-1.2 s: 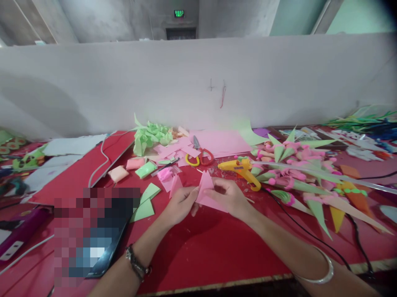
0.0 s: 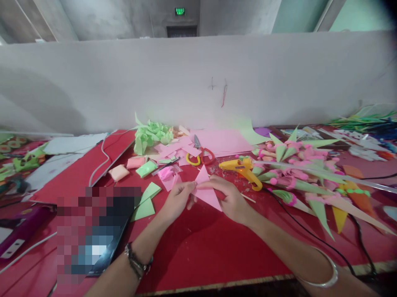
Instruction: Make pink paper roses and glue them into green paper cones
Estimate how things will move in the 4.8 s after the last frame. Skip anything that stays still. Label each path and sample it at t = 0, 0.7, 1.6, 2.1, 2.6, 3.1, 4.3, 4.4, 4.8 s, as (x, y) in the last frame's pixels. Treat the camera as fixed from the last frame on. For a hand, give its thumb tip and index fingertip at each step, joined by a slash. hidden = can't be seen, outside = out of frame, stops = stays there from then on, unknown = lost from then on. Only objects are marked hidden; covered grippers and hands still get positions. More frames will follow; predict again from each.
folded pink paper petal piece: (206, 189) (209, 183) (214, 189) (215, 191) (207, 179) (206, 178) (185, 170) (186, 170) (170, 163)
left hand: (196, 183)/(195, 198) (210, 194)/(208, 205) (212, 200)/(211, 216) (213, 199)/(210, 216) (205, 188)/(208, 204) (202, 186)/(198, 210) (183, 172)/(183, 187) (184, 173)/(184, 187) (173, 166)/(171, 174)
right hand: (206, 195)/(196, 190) (207, 187)/(215, 186) (208, 183)/(217, 198) (215, 177)/(211, 189) (207, 184)/(211, 196) (211, 181)/(216, 195) (229, 187)/(221, 189) (228, 187)/(222, 189) (222, 184)/(218, 180)

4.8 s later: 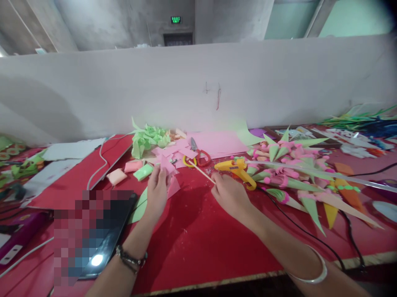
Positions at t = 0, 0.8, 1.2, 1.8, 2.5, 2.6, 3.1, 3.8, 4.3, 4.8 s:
folded pink paper petal piece: (166, 165) (188, 178) (200, 191) (201, 188) (198, 189) (199, 190) (199, 191) (203, 195) (205, 194) (204, 197)
thin wooden skewer: (216, 184) (212, 182) (218, 200) (218, 195) (221, 192) (220, 196) (217, 196) (216, 200) (217, 200) (221, 197)
left hand: (169, 169)/(167, 176) (185, 182)/(184, 190) (194, 197)/(197, 203) (191, 187)/(191, 209) (188, 184)/(188, 207) (189, 185)/(190, 208) (198, 195)/(199, 204) (196, 196)/(195, 211) (196, 196)/(195, 213) (194, 192)/(197, 212)
right hand: (217, 185)/(213, 181) (211, 184)/(205, 185) (197, 201)/(196, 201) (199, 194)/(192, 190) (198, 195)/(196, 192) (199, 195)/(195, 192) (200, 194)/(192, 194) (199, 203)/(189, 203) (199, 201)/(194, 207) (199, 201)/(199, 206)

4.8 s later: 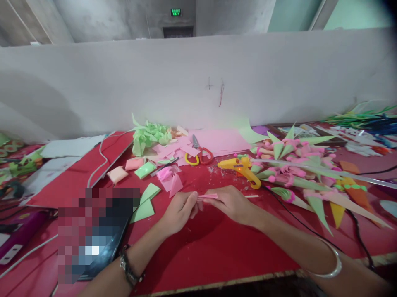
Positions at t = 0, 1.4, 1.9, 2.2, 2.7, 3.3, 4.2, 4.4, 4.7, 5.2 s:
folded pink paper petal piece: (208, 196) (211, 197) (209, 203) (203, 204) (210, 194) (208, 197) (206, 194) (202, 192) (198, 194) (199, 194)
thin wooden skewer: (226, 196) (220, 198) (227, 200) (231, 201) (223, 199) (224, 199) (226, 196) (232, 194) (236, 192) (231, 196)
left hand: (198, 191)/(201, 211) (201, 196)/(197, 212) (197, 191)/(197, 215) (194, 187)/(195, 213) (199, 193)/(197, 202) (198, 190)/(192, 210) (199, 192)/(192, 205) (197, 187)/(193, 208) stops
right hand: (204, 200)/(202, 205) (206, 200)/(201, 200) (208, 203)/(200, 203) (207, 206)/(199, 205) (204, 198)/(206, 202) (206, 200)/(205, 202) (207, 196)/(201, 195) (209, 196)/(201, 192) stops

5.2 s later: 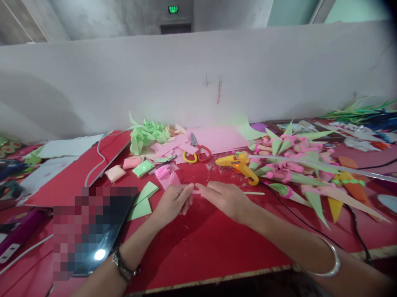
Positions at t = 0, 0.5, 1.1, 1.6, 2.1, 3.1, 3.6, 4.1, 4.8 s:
folded pink paper petal piece: (196, 191) (197, 190) (198, 183) (195, 183) (187, 185) stops
folded pink paper petal piece: (174, 180) (174, 180) (174, 180) (174, 180) (174, 178) (196, 182) (199, 185) (201, 182) (198, 186)
thin wooden skewer: (228, 192) (231, 188) (231, 188) (233, 183) (232, 185) (219, 190) (217, 191) (216, 190) (215, 196)
left hand: (193, 184)/(189, 205) (192, 181)/(190, 202) (192, 186)/(193, 183) (186, 188)/(192, 181) (173, 183)/(172, 172) (194, 188)/(194, 175) (197, 190)/(196, 183) (199, 188)/(196, 200) (196, 190)/(192, 209)
right hand: (206, 193)/(197, 187) (206, 191)/(200, 185) (209, 191)/(206, 173) (217, 183)/(214, 161) (214, 185)/(209, 167) (204, 189)/(204, 196) (204, 190)/(208, 203) (201, 191)/(202, 198) (201, 196)/(199, 200)

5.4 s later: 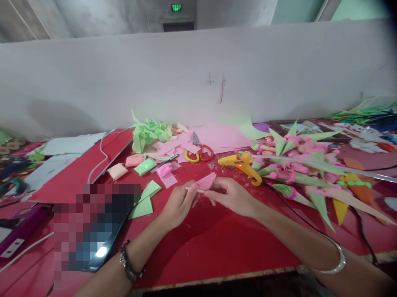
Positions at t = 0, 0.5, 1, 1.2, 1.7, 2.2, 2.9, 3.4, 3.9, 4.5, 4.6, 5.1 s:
folded pink paper petal piece: (205, 182) (209, 189) (209, 193) (209, 193) (210, 192) (204, 201) (209, 195) (202, 194) (203, 197) (203, 197) (203, 195) (200, 192)
thin wooden skewer: (218, 193) (221, 194) (228, 196) (230, 195) (222, 196) (232, 200) (227, 198) (227, 200) (227, 201) (227, 202) (228, 200) (237, 200)
left hand: (197, 184)/(196, 204) (197, 185)/(197, 208) (198, 184)/(196, 208) (197, 182)/(195, 208) (200, 190)/(193, 208) (196, 182)/(195, 208) (199, 189)/(191, 207) (198, 186)/(195, 204) (198, 184)/(193, 207) (200, 192)/(193, 209) (199, 189)/(191, 208) (198, 182)/(192, 205)
right hand: (204, 193)/(200, 194) (204, 194)/(198, 197) (206, 198)/(200, 196) (209, 196)/(199, 194) (204, 198)/(201, 206) (209, 197)/(200, 191) (203, 197)/(199, 200) (205, 195)/(204, 201) (204, 198)/(203, 197) (204, 199)/(208, 216) (204, 198)/(207, 209) (205, 196)/(206, 193)

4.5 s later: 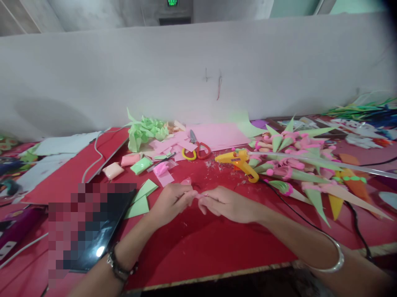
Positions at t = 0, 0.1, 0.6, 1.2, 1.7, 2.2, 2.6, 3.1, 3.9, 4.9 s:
folded pink paper petal piece: (186, 181) (186, 181) (186, 181) (186, 181) (186, 181) (186, 181) (186, 181) (186, 181) (183, 184) (192, 193)
folded pink paper petal piece: (198, 196) (199, 193) (196, 190) (193, 179) (197, 184) (197, 187) (199, 183) (198, 179) (203, 189) (204, 189)
thin wooden skewer: (223, 200) (224, 198) (234, 198) (226, 190) (220, 191) stops
left hand: (196, 191)/(189, 207) (195, 187)/(187, 207) (193, 181)/(188, 203) (183, 175)/(180, 191) (186, 179)/(182, 192) (190, 185)/(188, 192) (193, 191)/(196, 190) (187, 185)/(191, 187) (184, 184)/(186, 179) (187, 191)/(192, 195)
right hand: (200, 198)/(204, 214) (199, 196)/(203, 207) (201, 194)/(202, 191) (202, 188)/(202, 172) (203, 190)/(199, 172) (200, 195)/(195, 189) (205, 191)/(196, 184) (209, 181)/(207, 182) (211, 180)/(210, 182) (207, 182)/(205, 183)

